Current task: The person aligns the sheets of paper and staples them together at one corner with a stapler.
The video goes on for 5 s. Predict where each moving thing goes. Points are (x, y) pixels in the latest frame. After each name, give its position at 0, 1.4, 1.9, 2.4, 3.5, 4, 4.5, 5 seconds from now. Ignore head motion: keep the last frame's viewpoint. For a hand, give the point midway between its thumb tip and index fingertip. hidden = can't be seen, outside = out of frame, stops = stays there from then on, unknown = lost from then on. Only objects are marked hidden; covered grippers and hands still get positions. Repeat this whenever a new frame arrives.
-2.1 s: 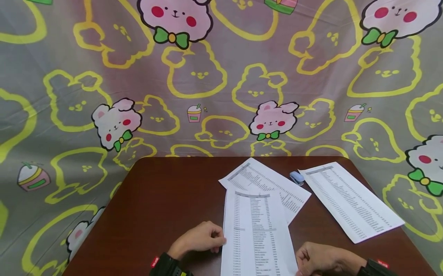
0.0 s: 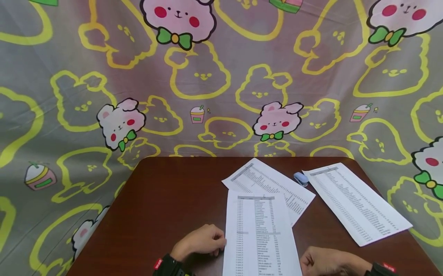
left hand: (214, 241) (213, 235) (212, 211) (210, 199) (208, 180) (209, 179) (209, 175) (209, 171)
right hand: (294, 273) (288, 238) (284, 214) (276, 197) (267, 177) (262, 173) (261, 170) (257, 168)

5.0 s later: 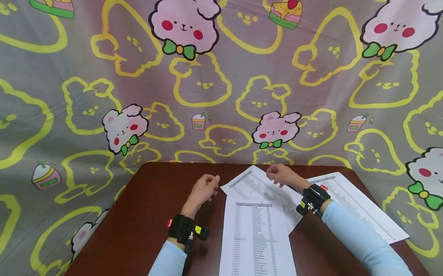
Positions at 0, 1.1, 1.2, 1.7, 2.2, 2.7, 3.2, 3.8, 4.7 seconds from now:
white printed paper sheet: (269, 195) (269, 195) (269, 195) (269, 195) (269, 195) (269, 195) (269, 195) (269, 195) (265, 186)
left hand: (209, 176) (211, 180) (211, 182) (211, 190) (213, 194) (214, 192) (217, 192) (217, 192) (218, 182)
right hand: (256, 174) (255, 172) (255, 172) (257, 175) (257, 177) (260, 175) (260, 176) (261, 176) (261, 164)

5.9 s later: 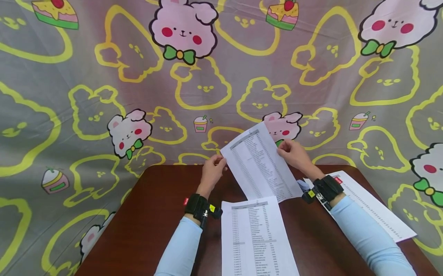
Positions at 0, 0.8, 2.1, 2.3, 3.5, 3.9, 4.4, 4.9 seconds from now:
white printed paper sheet: (261, 165) (257, 157) (252, 155) (253, 157) (257, 179) (258, 186) (259, 194) (260, 205)
left hand: (217, 158) (213, 149) (205, 139) (204, 138) (206, 142) (207, 148) (208, 155) (208, 166)
right hand: (267, 150) (270, 144) (271, 145) (271, 145) (275, 158) (276, 164) (276, 171) (275, 181)

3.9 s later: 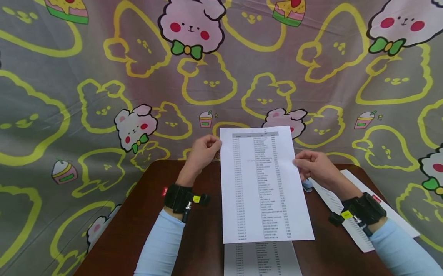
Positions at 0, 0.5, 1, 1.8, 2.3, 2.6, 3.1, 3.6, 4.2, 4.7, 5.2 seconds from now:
white printed paper sheet: (262, 182) (263, 190) (264, 201) (265, 214) (264, 220) (264, 222) (265, 229) (264, 234) (263, 238) (262, 242) (260, 242)
left hand: (213, 143) (213, 150) (213, 161) (215, 173) (215, 180) (215, 182) (217, 188) (218, 192) (218, 198) (218, 203) (217, 204)
right hand: (281, 161) (280, 168) (280, 178) (280, 190) (279, 196) (279, 197) (280, 204) (279, 210) (277, 214) (277, 217) (273, 216)

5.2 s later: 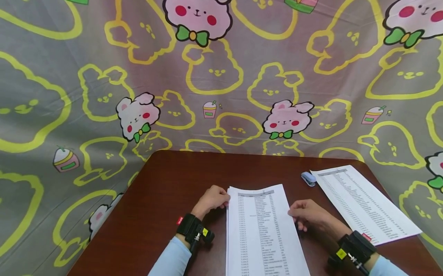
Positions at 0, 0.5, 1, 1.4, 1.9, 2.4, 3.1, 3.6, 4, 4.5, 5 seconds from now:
left hand: (219, 196) (219, 196) (219, 199) (217, 198) (217, 199) (217, 199) (218, 199) (218, 199) (218, 199) (216, 185) (220, 177)
right hand: (276, 210) (275, 209) (276, 211) (276, 212) (275, 212) (276, 213) (276, 211) (275, 210) (275, 210) (275, 203) (275, 191)

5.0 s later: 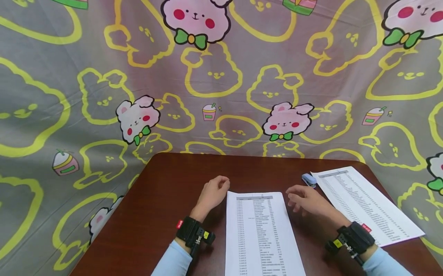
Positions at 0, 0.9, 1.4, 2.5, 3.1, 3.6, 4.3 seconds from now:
left hand: (220, 179) (231, 172) (238, 169) (262, 169) (279, 174) (294, 183) (300, 201)
right hand: (275, 193) (283, 183) (289, 179) (303, 174) (318, 171) (328, 171) (336, 173)

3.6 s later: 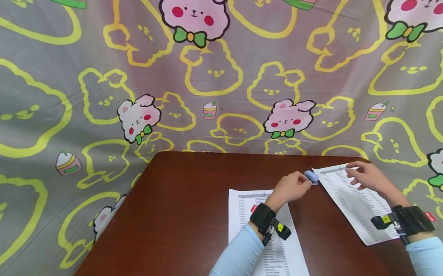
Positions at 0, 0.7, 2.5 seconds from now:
left hand: (296, 180) (302, 198) (317, 217)
right hand: (330, 168) (339, 170) (351, 185)

